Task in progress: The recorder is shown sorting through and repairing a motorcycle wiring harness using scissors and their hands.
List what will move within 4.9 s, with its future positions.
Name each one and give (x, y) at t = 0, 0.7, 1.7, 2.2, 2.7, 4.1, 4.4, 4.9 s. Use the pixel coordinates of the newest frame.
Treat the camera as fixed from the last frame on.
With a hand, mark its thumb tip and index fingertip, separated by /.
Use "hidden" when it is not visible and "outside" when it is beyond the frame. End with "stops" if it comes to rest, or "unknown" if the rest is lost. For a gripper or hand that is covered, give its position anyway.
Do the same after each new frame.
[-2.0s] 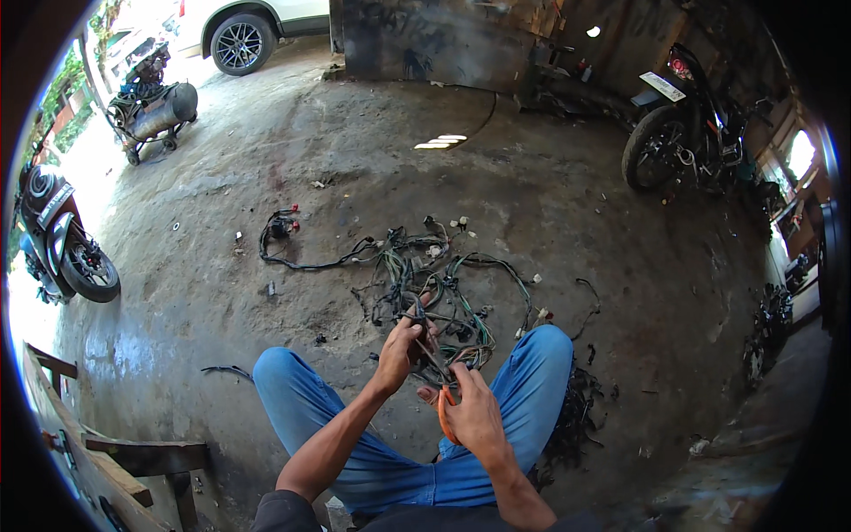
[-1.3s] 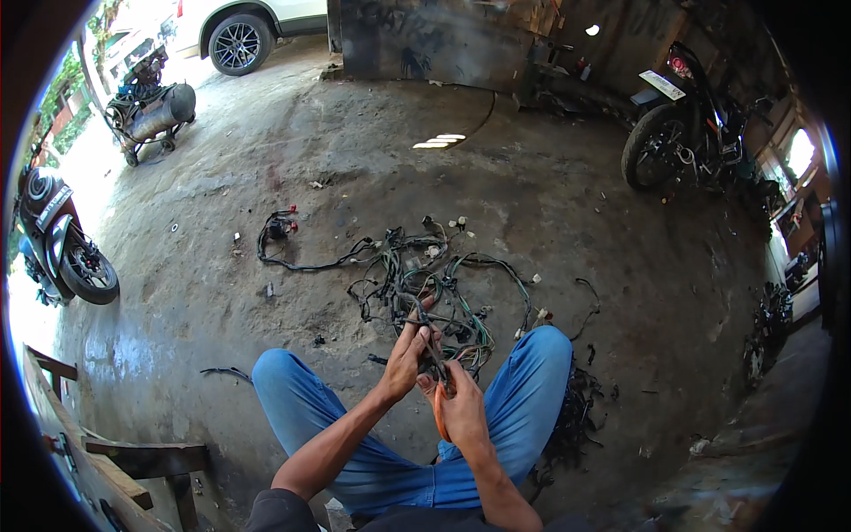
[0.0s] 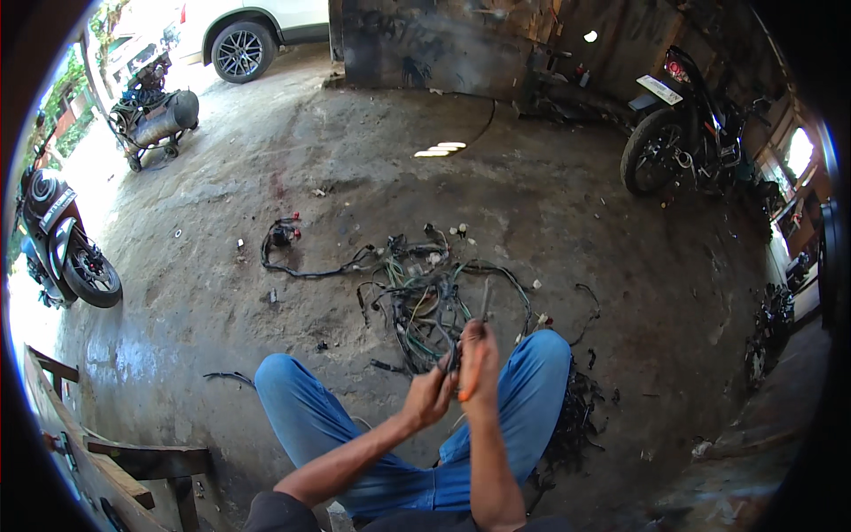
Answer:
orange-handled scissors: (477, 342) (424, 392) (428, 395) (429, 394) (436, 396) hidden hidden hidden
left hand: (448, 366)/(452, 342) (379, 324)/(408, 309) (397, 338)/(410, 313) (396, 337)/(409, 311) (410, 346)/(417, 317) (398, 327)/(417, 312) (407, 318)/(425, 302) (416, 327)/(426, 336)
right hand: (464, 326)/(458, 336) (413, 388)/(408, 394) (419, 389)/(414, 397) (418, 390)/(412, 397) (428, 389)/(414, 403) (589, 362)/(601, 354) (426, 335)/(433, 321) (430, 330)/(432, 331)

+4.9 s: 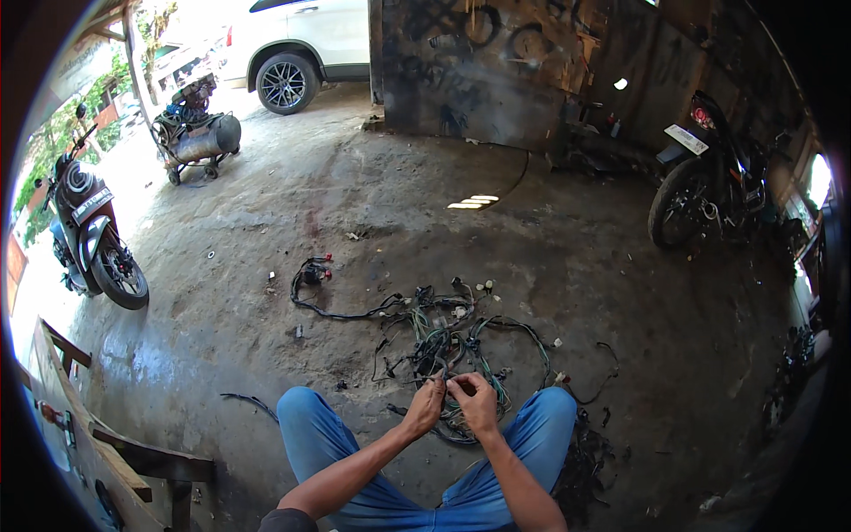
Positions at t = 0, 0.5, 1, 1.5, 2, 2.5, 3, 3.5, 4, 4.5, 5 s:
motorcycle wiring harness: (443, 346) (446, 347) (449, 346) (456, 350) (459, 354) (461, 353) (461, 353) (458, 353) (450, 355) (454, 360) (461, 359)
left hand: (440, 379)/(449, 388) (430, 371)/(444, 370) (438, 380)/(448, 388) (431, 372)/(448, 365) (430, 377)/(449, 370) (420, 376)/(438, 369) (428, 376)/(445, 376) (437, 391)/(422, 379) (424, 388)/(431, 397) (424, 391)/(434, 402) (435, 389)/(447, 395)
right hand: (453, 383)/(455, 383) (452, 386)/(451, 387) (449, 388)/(452, 386) (448, 385)/(445, 387) (448, 384)/(449, 389) (442, 382)/(434, 384) (442, 387)/(441, 381) (440, 388)/(442, 385) (438, 389)/(438, 391) (435, 392)/(434, 394) (453, 384)/(454, 384)

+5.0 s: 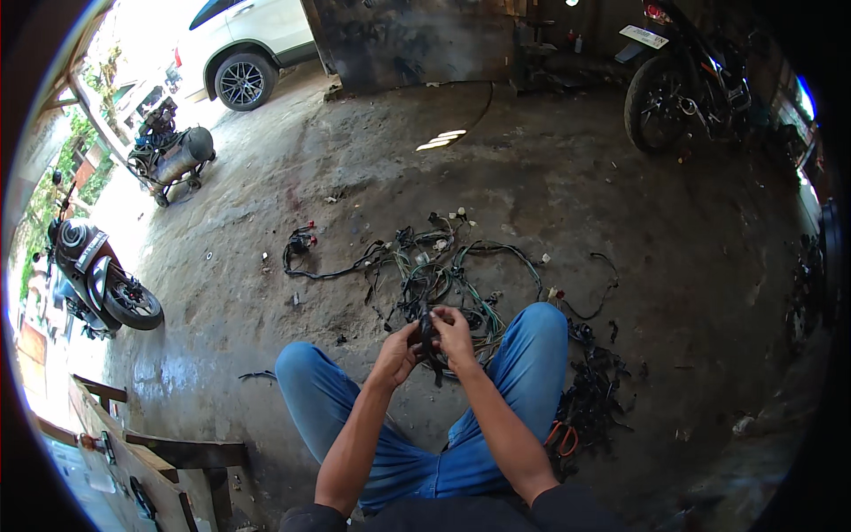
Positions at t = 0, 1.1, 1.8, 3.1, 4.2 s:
motorcycle wiring harness: (431, 287) (420, 282) (419, 284) (403, 283) (405, 283)
left hand: (411, 322)/(425, 326) (431, 322)/(434, 327) (422, 331)/(423, 338) (413, 353)/(406, 338) (421, 349)/(409, 338)
right hand: (429, 314)/(431, 313) (435, 331)/(443, 333) (445, 322)/(442, 333) (424, 349)/(426, 355) (426, 347)/(432, 341)

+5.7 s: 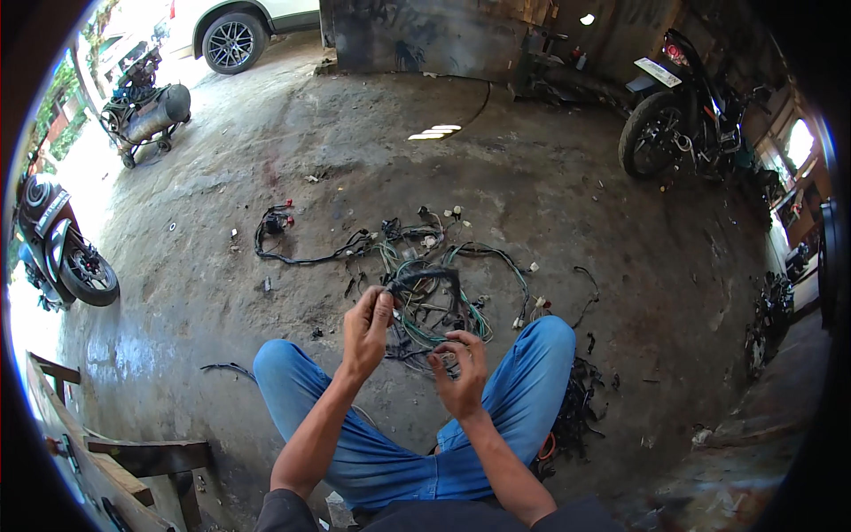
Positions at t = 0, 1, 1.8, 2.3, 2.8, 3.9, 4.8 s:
left hand: (387, 296)/(394, 307) (410, 329)/(411, 332) (431, 373)/(422, 358) (420, 321)/(419, 329) (423, 326)/(422, 337) (393, 318)/(396, 310) (394, 310)/(392, 301)
right hand: (435, 355)/(442, 350) (443, 351)/(441, 342) (514, 399)/(499, 386) (442, 329)/(437, 308) (430, 333)/(429, 330) (545, 363)/(532, 349) (542, 438)/(554, 433)

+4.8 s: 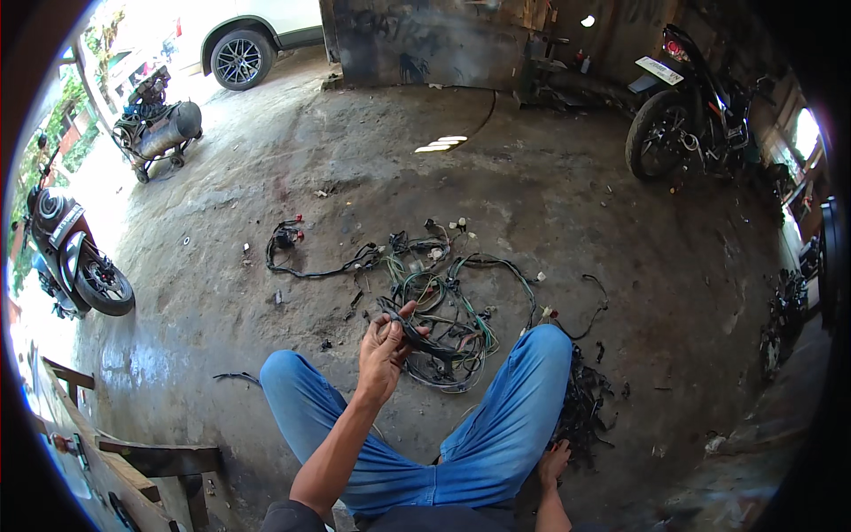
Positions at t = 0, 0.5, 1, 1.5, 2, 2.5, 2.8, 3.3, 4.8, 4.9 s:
orange-handled scissors: (571, 449) (575, 447) (620, 418) (466, 424) (459, 422) (454, 414) (449, 409) (458, 420) stops
left hand: (393, 323)/(392, 314) (401, 343)/(414, 316) (408, 341)/(428, 323) (415, 344)/(431, 330) (417, 349)/(433, 343) (416, 348)/(431, 350) (422, 352)/(436, 352) (425, 363)/(444, 361) (421, 373)/(450, 365) (424, 374)/(452, 367)
right hand: (551, 448)/(562, 443) (586, 439)/(591, 437) (623, 410)/(621, 404) (481, 435)/(443, 431) (473, 417)/(439, 432) (442, 425)/(443, 422) (460, 413)/(439, 429) (476, 414)/(444, 438) (473, 423)/(437, 443) (475, 422)/(439, 444)

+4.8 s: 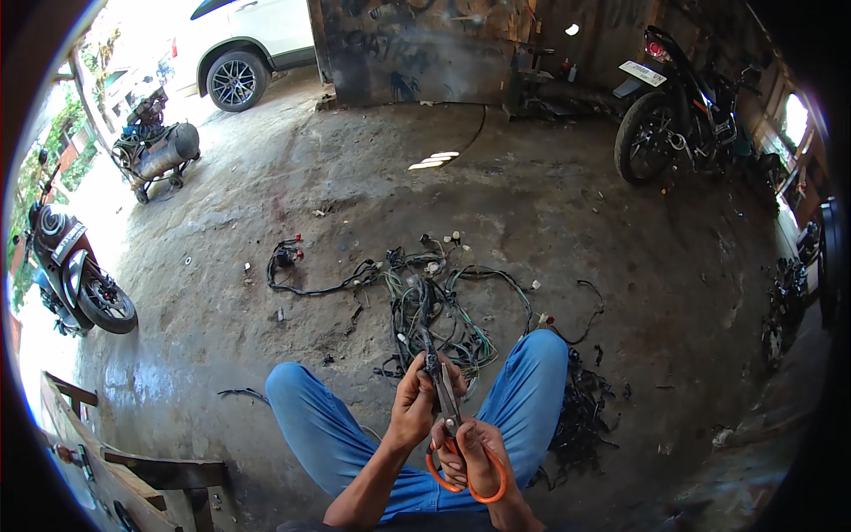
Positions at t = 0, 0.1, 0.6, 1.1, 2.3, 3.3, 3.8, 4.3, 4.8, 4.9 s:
orange-handled scissors: (452, 427) (455, 427) (476, 430) (495, 433) (465, 436) (548, 367) (578, 426) (566, 442) (543, 470) (543, 470)
left hand: (418, 377)/(447, 370) (422, 378)/(449, 371) (424, 384)/(444, 367) (436, 393)/(446, 377) (432, 376)/(452, 375) (470, 424)/(475, 424) (426, 353)/(428, 352) (400, 352)/(418, 353) (414, 356)/(434, 351) (414, 357)/(432, 348)
right hand: (469, 422)/(437, 444) (471, 421)/(438, 445) (502, 399)/(464, 449) (510, 408)/(482, 459) (489, 419)/(448, 453) (584, 353)/(523, 381) (578, 422)/(591, 416) (567, 436)/(583, 426) (427, 376)/(433, 365) (422, 374)/(428, 365)

